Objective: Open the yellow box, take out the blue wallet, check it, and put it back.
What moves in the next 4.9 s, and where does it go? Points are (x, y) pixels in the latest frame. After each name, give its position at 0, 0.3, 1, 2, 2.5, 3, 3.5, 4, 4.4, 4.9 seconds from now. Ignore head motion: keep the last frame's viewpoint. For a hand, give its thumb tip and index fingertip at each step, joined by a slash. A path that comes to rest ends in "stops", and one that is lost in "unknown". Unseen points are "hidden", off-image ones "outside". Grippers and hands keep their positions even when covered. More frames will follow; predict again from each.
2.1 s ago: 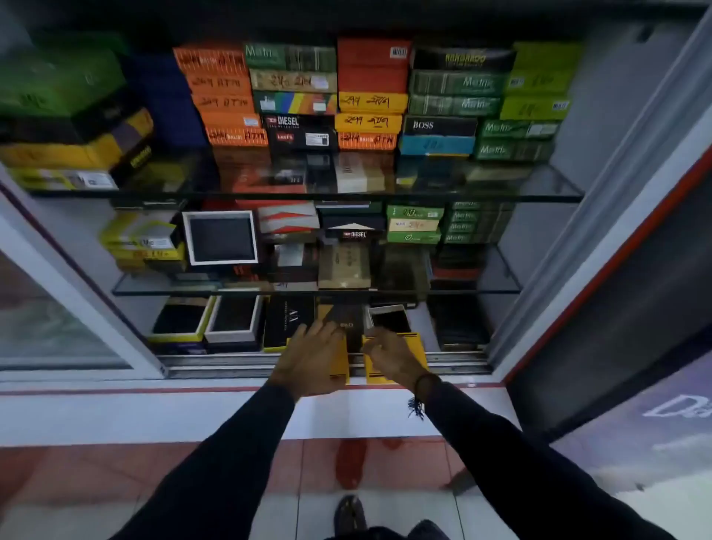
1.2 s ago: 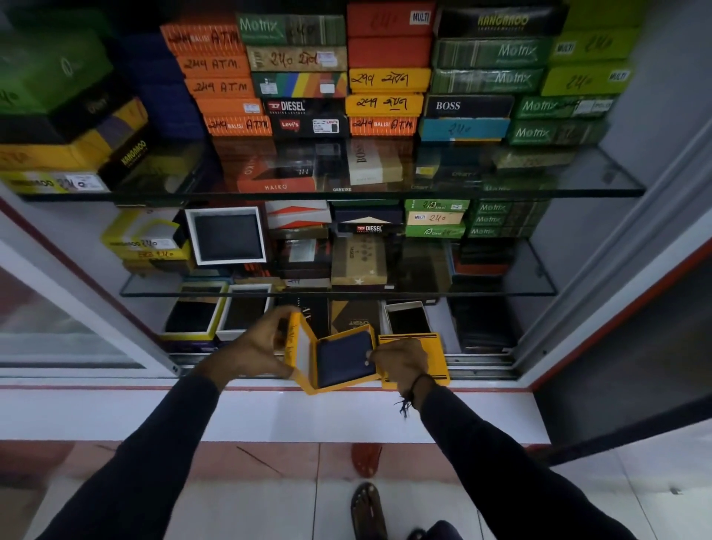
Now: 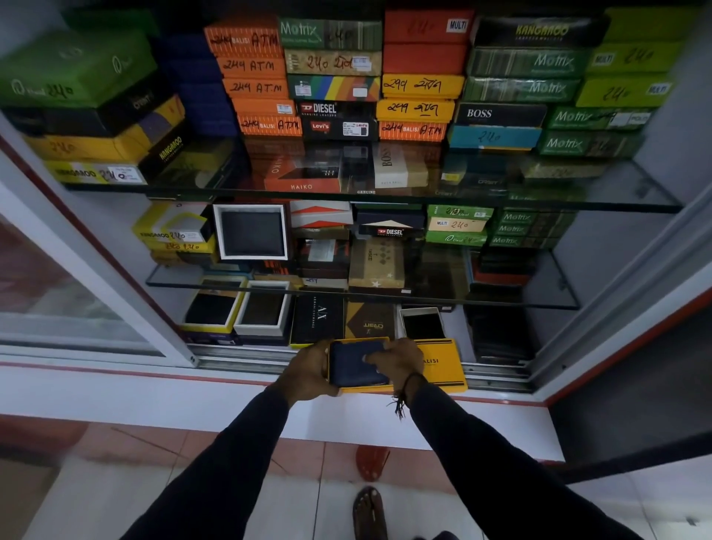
yellow wallet box: (362, 366) (365, 376) (385, 397) (385, 397) (385, 397) (385, 397) (385, 397) (385, 397) (385, 397) (366, 375)
blue wallet: (358, 364) (358, 352) (381, 342) (362, 343) (367, 341) (354, 353) (382, 373) (382, 360) (384, 358) (363, 370)
left hand: (342, 399)/(341, 346) (343, 394)/(338, 347) (354, 348)/(360, 341) (335, 346)/(340, 345) (329, 370)/(345, 364) (330, 372)/(340, 361) (352, 380)/(375, 360) (362, 373)/(360, 336) (361, 375)/(366, 361) (341, 368)/(335, 377)
right hand: (362, 356)/(378, 354) (369, 340)/(380, 332) (413, 326)/(402, 331) (394, 343)/(384, 353) (337, 358)/(333, 355) (401, 339)/(400, 330) (387, 352)/(374, 352) (396, 358)/(394, 346) (414, 361)/(405, 346) (379, 355)/(380, 342)

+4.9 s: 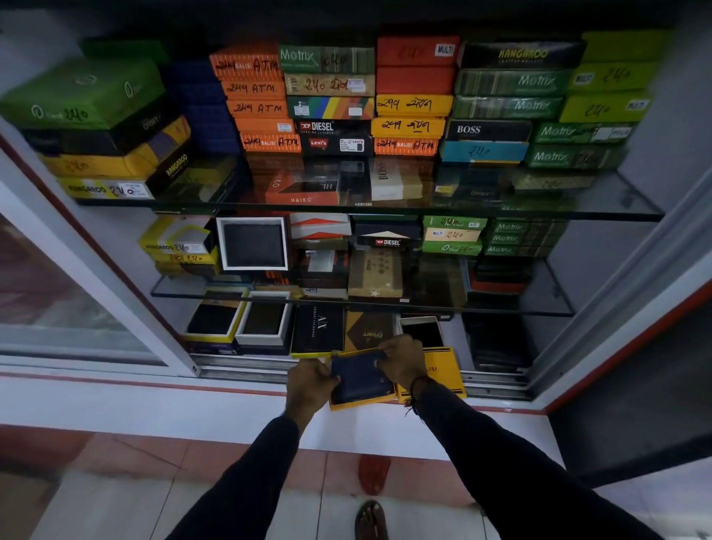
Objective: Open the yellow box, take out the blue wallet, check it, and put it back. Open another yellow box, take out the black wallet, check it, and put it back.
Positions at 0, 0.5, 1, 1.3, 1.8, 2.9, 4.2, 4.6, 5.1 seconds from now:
yellow wallet box: (363, 380) (348, 378) (363, 256) (360, 244) stops
blue wallet: (362, 377) (350, 376) (365, 256) (360, 245) stops
yellow wallet box: (435, 374) (435, 374) (435, 374) (435, 374) (435, 374) (431, 370) (391, 386) (386, 387) (393, 397)
left hand: (340, 376)/(334, 385) (316, 393)/(320, 396) (323, 258)/(327, 256) (316, 248)/(323, 251) (382, 338)/(388, 330) (431, 398)/(420, 333) (375, 415)/(371, 362) (373, 412)/(369, 368) (370, 414)/(369, 367)
right hand: (378, 363)/(379, 351) (360, 368)/(370, 353) (388, 250)/(405, 227) (392, 250)/(393, 230) (457, 312)/(454, 311) (439, 348)/(433, 360) (405, 376)/(410, 373) (373, 368)/(397, 361) (393, 363)/(410, 345)

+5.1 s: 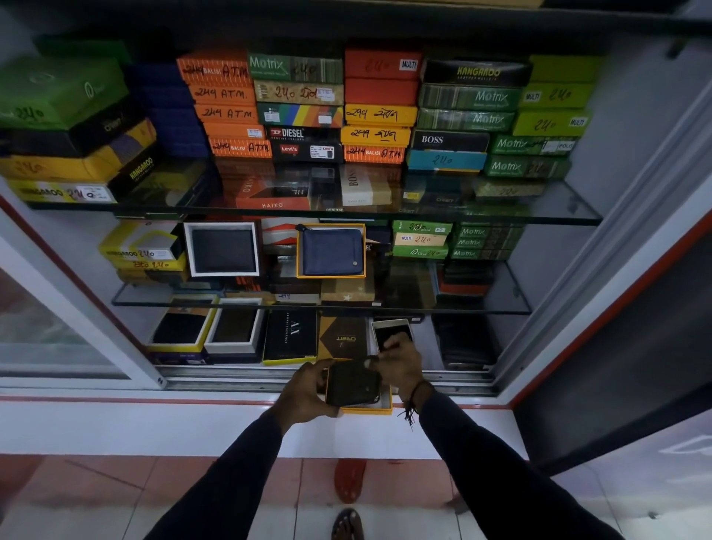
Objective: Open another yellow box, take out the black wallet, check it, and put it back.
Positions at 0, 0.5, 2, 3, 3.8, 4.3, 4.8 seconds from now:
black wallet: (354, 383) (361, 368) (323, 371) (329, 367) (357, 371) (360, 367) (362, 387)
left hand: (344, 417)/(342, 371) (335, 375)/(342, 353) (295, 379)/(298, 381) (317, 384)/(319, 370) (334, 392)/(333, 347) (340, 390)/(348, 379) (346, 381)/(337, 388)
right hand: (366, 365)/(382, 347) (387, 361)/(388, 358) (360, 373)/(358, 359) (342, 373)/(345, 372) (390, 349)/(371, 364) (390, 372)/(385, 357) (379, 381)/(387, 373)

